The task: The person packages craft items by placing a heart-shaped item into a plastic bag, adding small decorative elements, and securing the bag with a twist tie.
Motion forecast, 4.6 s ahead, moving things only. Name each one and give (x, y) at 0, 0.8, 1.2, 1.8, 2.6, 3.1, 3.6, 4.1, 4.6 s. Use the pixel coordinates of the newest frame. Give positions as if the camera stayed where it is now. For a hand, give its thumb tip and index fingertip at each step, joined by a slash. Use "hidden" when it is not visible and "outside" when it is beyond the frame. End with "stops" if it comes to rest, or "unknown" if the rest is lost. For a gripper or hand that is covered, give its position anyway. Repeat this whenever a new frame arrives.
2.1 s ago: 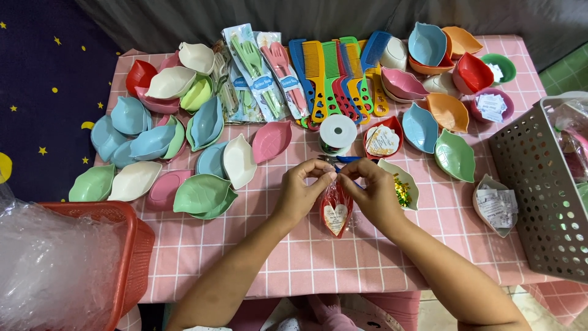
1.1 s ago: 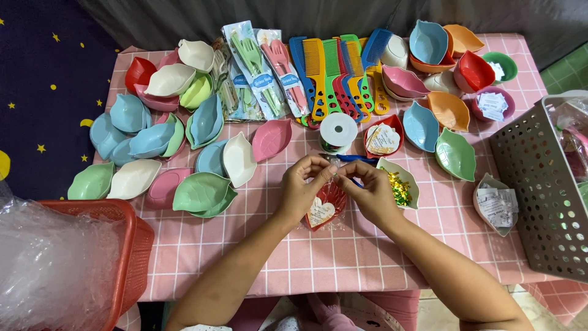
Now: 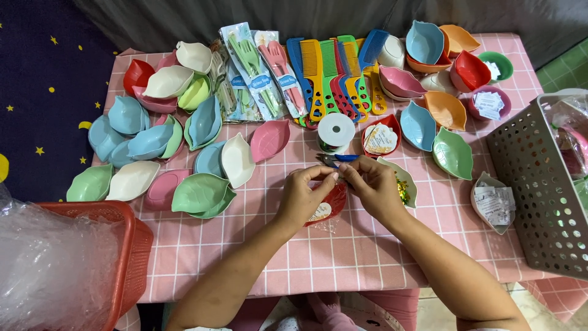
right hand: (341, 168)/(342, 181) (334, 171)/(339, 179) (337, 170)/(343, 176) (337, 169)/(342, 174) (343, 167)/(338, 167) (332, 175)/(334, 174) (338, 170)/(339, 170) (337, 166)/(340, 173) (341, 164)/(344, 172)

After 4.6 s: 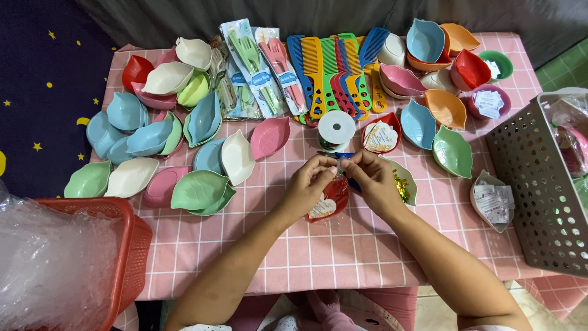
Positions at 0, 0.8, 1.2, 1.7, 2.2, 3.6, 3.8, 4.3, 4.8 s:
bagged red leaf dish with heart tag: (329, 200) (313, 170) (307, 166) (310, 168) (315, 169) (360, 182) (358, 180) (347, 175) (338, 173)
left hand: (335, 170)/(340, 164) (291, 153)/(307, 161) (285, 149)/(296, 149) (285, 144)/(306, 139) (291, 144)/(311, 140) (340, 181)/(372, 211) (334, 166)/(367, 185) (326, 158)/(341, 175) (324, 155)/(337, 172)
right hand: (341, 161)/(344, 169) (325, 197)/(333, 171) (327, 195)/(325, 185) (323, 180)/(316, 182) (333, 177)/(333, 181) (393, 143)/(380, 149) (393, 140)/(382, 147) (373, 141)/(370, 150) (365, 157)/(360, 150)

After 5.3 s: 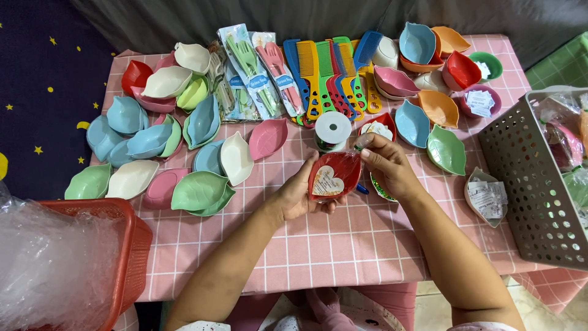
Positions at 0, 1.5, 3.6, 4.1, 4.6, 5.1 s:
left hand: (318, 149)/(345, 180) (311, 150)/(319, 174) (326, 161)/(342, 164) (324, 160)/(339, 163) (323, 160)/(335, 160) (314, 160)/(324, 152)

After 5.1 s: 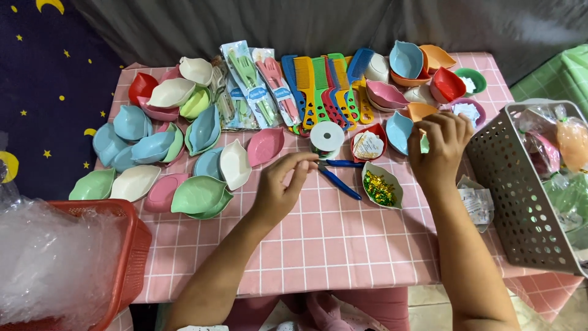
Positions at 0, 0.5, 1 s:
left hand: (306, 164)/(316, 157) (94, 318)/(109, 316) (58, 290)/(54, 285)
right hand: (421, 126)/(419, 124) (419, 131)/(421, 130) (408, 136)/(410, 136)

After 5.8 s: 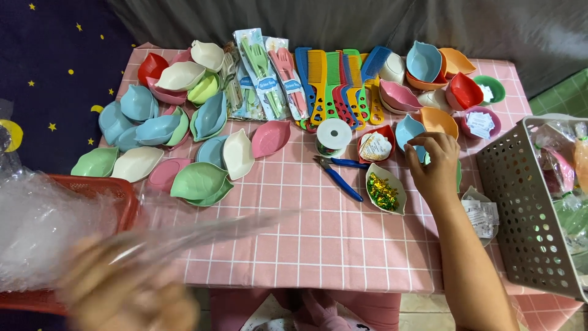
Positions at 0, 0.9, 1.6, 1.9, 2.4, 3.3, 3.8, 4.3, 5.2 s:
red leaf-shaped dish: (465, 90) (465, 90) (465, 90) (462, 86) (460, 81) (367, 125) (341, 144) (329, 165) (327, 171)
clear plastic bag: (207, 232) (339, 211) (338, 215) (330, 214) (332, 219) (322, 224) (318, 215) (309, 205) (304, 207)
left hand: (196, 259)/(180, 242) (323, 179)/(332, 182) (322, 181)/(332, 179) (320, 176)/(328, 181) (323, 177)/(329, 174) (326, 181)/(331, 185) (321, 174)/(325, 176) (314, 169)/(304, 141) (314, 174)/(322, 173)
right hand: (407, 147)/(410, 145) (439, 135)/(436, 135) (485, 99)/(480, 102) (465, 109)/(466, 104) (477, 91)/(473, 97) (388, 111)/(390, 102) (358, 132)/(356, 122) (338, 152)/(341, 145) (343, 157)/(349, 156)

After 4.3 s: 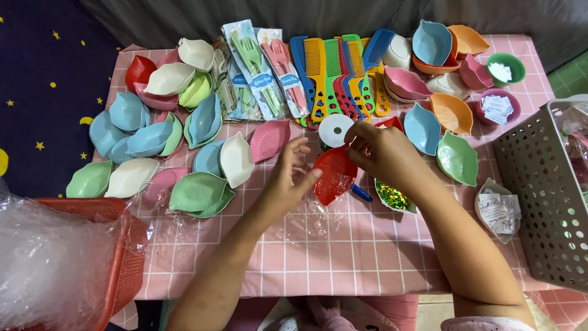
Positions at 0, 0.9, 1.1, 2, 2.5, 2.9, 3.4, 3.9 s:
red leaf-shaped dish: (334, 175) (333, 181) (334, 182) (335, 183) (336, 184) (336, 186) (335, 189) (334, 184)
heart-shaped paper tag: (383, 142) (383, 142) (383, 142) (384, 140) (386, 139) (356, 163) (335, 180) (331, 182)
left hand: (318, 173)/(306, 143) (319, 178)/(328, 175) stops
right hand: (344, 153)/(347, 145) (350, 158)/(356, 157) (381, 134)/(381, 132) (387, 139)/(392, 125) (401, 128)/(394, 126) (362, 152)/(354, 146) (343, 168)/(334, 164) (358, 156)/(349, 155)

